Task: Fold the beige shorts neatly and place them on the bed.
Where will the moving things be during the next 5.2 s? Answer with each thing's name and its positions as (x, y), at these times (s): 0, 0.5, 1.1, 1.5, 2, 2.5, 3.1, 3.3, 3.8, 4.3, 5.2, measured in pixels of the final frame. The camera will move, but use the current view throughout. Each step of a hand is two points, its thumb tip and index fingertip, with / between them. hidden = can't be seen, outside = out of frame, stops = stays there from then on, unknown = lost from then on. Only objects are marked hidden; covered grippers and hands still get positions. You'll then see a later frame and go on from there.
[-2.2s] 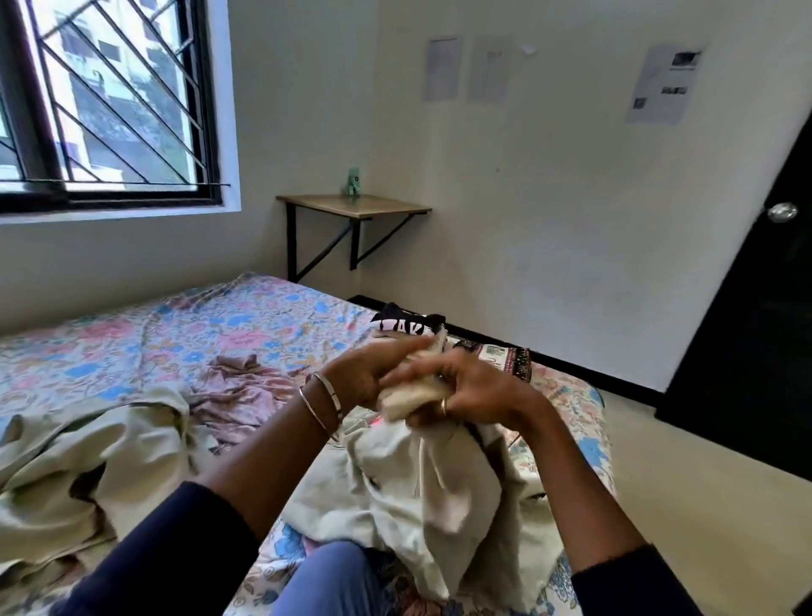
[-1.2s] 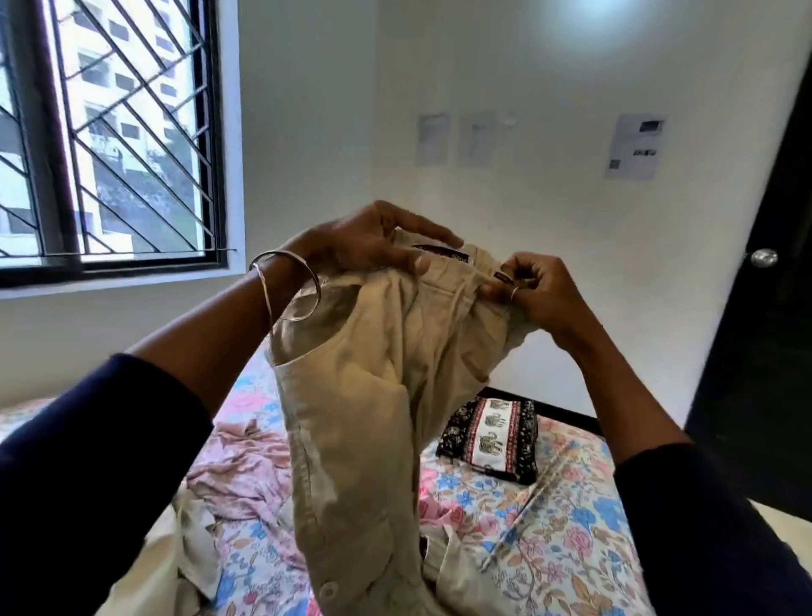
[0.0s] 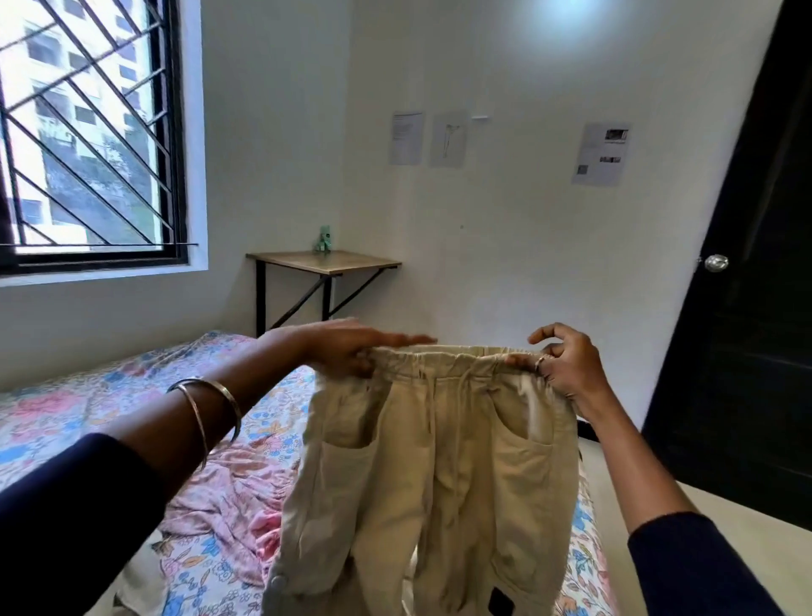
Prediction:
beige cargo pants: (425, 508) (421, 528) (386, 545) (379, 551) (422, 488) (416, 386) (436, 372) (431, 360) (485, 384) (516, 454) (391, 589)
left hand: (383, 377)/(429, 335) (380, 407)/(407, 382) (377, 371)/(382, 371) (366, 354)/(373, 354) (454, 316)/(464, 271) (403, 148)/(411, 129) (477, 130)/(475, 108) (423, 95)/(426, 88) (343, 141)/(355, 128) (347, 312)/(330, 298) (182, 559)/(156, 572)
right hand: (503, 359)/(530, 344) (457, 367)/(472, 339) (336, 441)/(379, 362) (351, 420)/(391, 369) (458, 302)/(504, 267) (481, 428)/(482, 428) (435, 428)/(458, 397) (468, 412)/(488, 429) (593, 413)/(598, 396) (634, 429)/(631, 413) outside

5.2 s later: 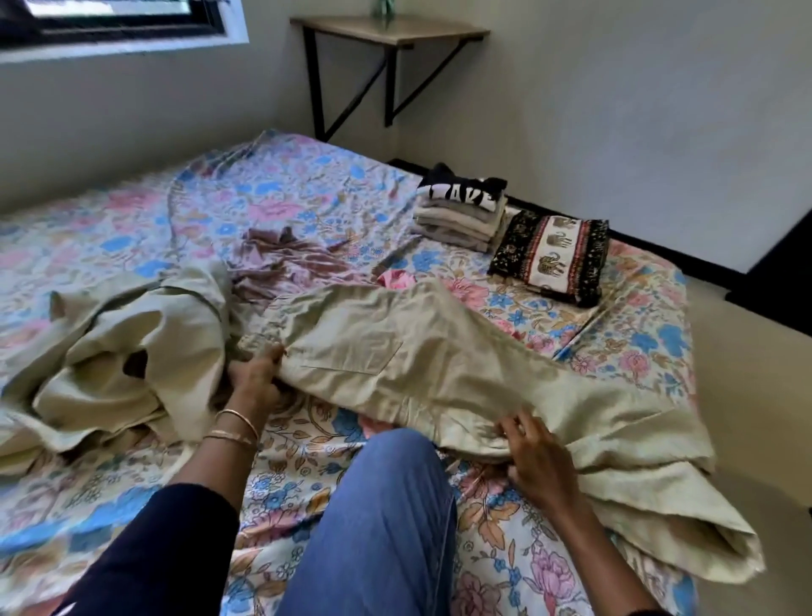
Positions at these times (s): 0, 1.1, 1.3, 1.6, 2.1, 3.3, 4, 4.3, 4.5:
beige cargo pants: (476, 387) (454, 377) (484, 382) (476, 380) (476, 379) (467, 380) (471, 384) (478, 385) (479, 383)
left hand: (284, 343)/(265, 349) (608, 506)/(593, 438) (596, 461)/(600, 425) (597, 439)/(610, 421) (586, 434)/(619, 424) (590, 463)/(609, 434) (576, 470)/(602, 447) (589, 451)/(609, 427) (601, 441)/(624, 417)
right hand: (525, 479)/(505, 431) (748, 535)/(743, 478) outside/(806, 439) (806, 553)/(768, 493) (729, 600)/(696, 552) (720, 608)/(737, 593) (754, 606)/(759, 588) (662, 574)/(694, 530) (657, 551)/(700, 524)

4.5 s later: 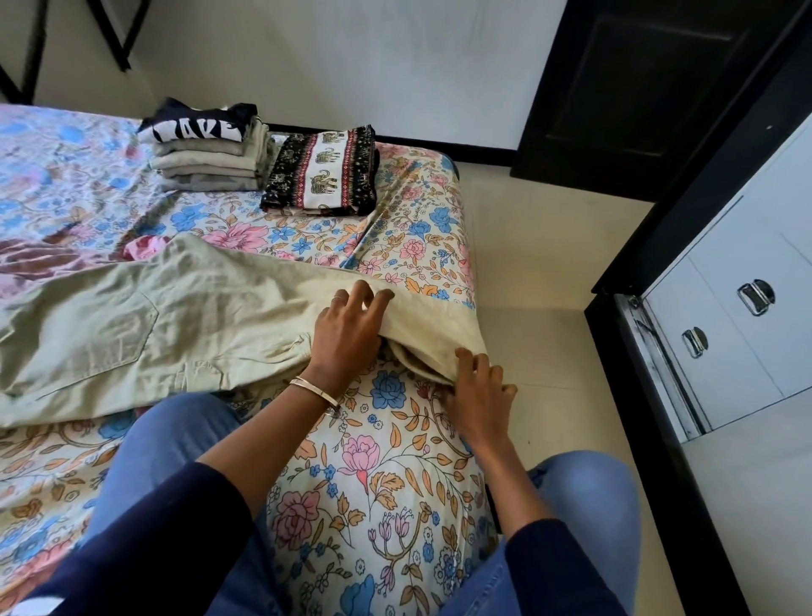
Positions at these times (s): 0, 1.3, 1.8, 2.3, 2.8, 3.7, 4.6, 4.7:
beige cargo pants: (241, 320) (240, 332) (240, 330) (237, 330) (240, 328) (256, 323) (188, 340) (189, 336)
left hand: (366, 325)/(377, 296) (364, 339)/(355, 299) (365, 341)/(354, 300) (367, 338)/(358, 302) (372, 336)/(360, 300) (199, 237)/(232, 249) (25, 354)/(1, 377) (32, 354)/outside
right hand: (445, 391)/(466, 355) (427, 307)/(435, 298) (436, 284)/(459, 283) (422, 314)/(436, 296) (484, 354)/(481, 382) (342, 249)/(360, 190) (279, 318)/(293, 298) (317, 308)/(336, 299)

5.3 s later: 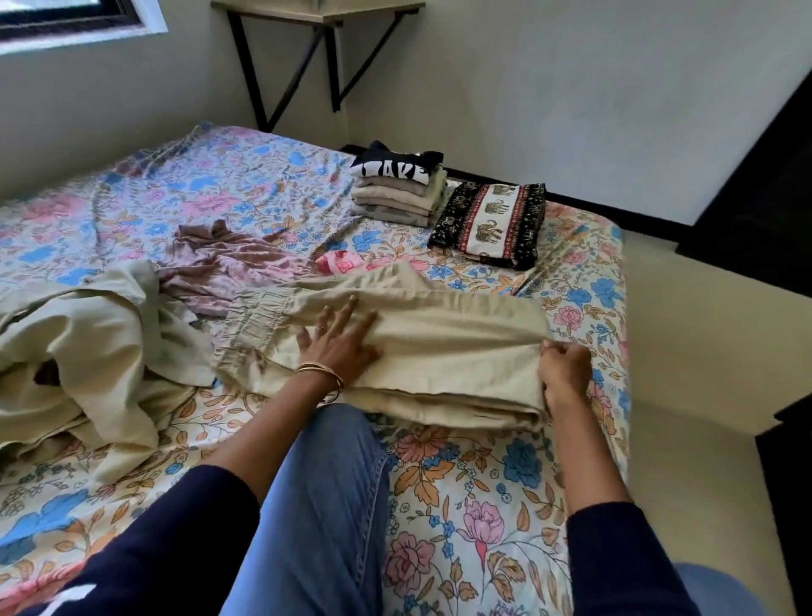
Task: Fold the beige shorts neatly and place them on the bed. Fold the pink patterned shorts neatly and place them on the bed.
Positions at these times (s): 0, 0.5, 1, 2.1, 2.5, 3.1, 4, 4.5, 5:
beige cargo pants: (400, 349) (477, 375) (476, 373) (500, 378) (538, 384) (565, 390) (559, 387) (528, 329) (505, 189)
left hand: (380, 349)/(375, 312) (477, 369)/(475, 329) (441, 341)/(421, 301) (436, 303)/(391, 285) (575, 301)/(521, 269) (510, 369)/(488, 332) (550, 384)/(538, 388) (458, 295)/(482, 316) (475, 161)/(465, 180)
right hand: (548, 346)/(545, 350) (603, 372)/(623, 361) (488, 377)/(511, 351) (494, 332)/(484, 334) (639, 310)/(558, 311) (621, 399)/(627, 388) (609, 412)/(613, 424) (616, 328)/(622, 310) (559, 169)/(567, 166)

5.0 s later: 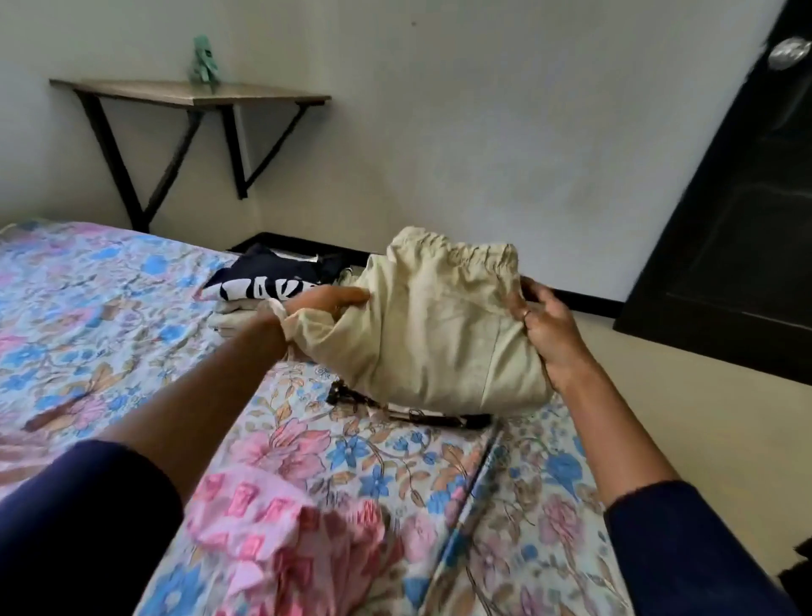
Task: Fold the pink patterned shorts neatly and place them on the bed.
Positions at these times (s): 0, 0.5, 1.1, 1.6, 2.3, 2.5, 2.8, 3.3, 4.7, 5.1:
beige cargo pants: (425, 328) (414, 338) (407, 391) stops
pink diamond-patterned pants: (285, 540) (285, 540) (285, 540) outside outside outside outside outside outside outside
left hand: (374, 288)/(363, 313) (365, 336)/(351, 328) (217, 522)/(234, 503) outside outside outside outside outside unknown
right hand: (499, 293)/(507, 285) (469, 355)/(486, 348) outside/(321, 590) outside outside outside outside outside unknown

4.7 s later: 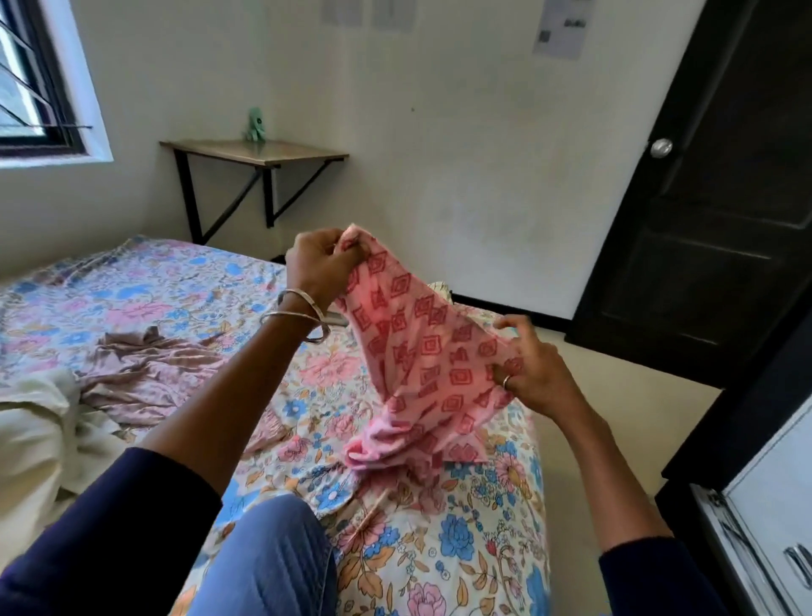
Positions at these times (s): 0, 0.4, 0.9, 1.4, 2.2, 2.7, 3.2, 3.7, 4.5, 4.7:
pink diamond-patterned pants: (425, 375) (434, 368) (454, 385) (417, 419) (413, 403) (432, 371) (450, 281) (408, 251) (394, 295) (398, 291)
left hand: (362, 239)/(359, 251) (363, 302)/(367, 280) (442, 341)/(448, 347) (392, 302)/(408, 301) (395, 279)/(390, 282) (450, 239)/(467, 223) (427, 12)/outside outside outside outside
right hand: (491, 362)/(497, 323) (566, 261)/(555, 252) (539, 261)/(512, 244) (438, 357)/(421, 341) (446, 336)/(446, 315) (464, 248)/(500, 211) (484, 283)/(483, 268) (474, 302)/(516, 263) (414, 303)/(456, 278) (485, 291)/(503, 277)

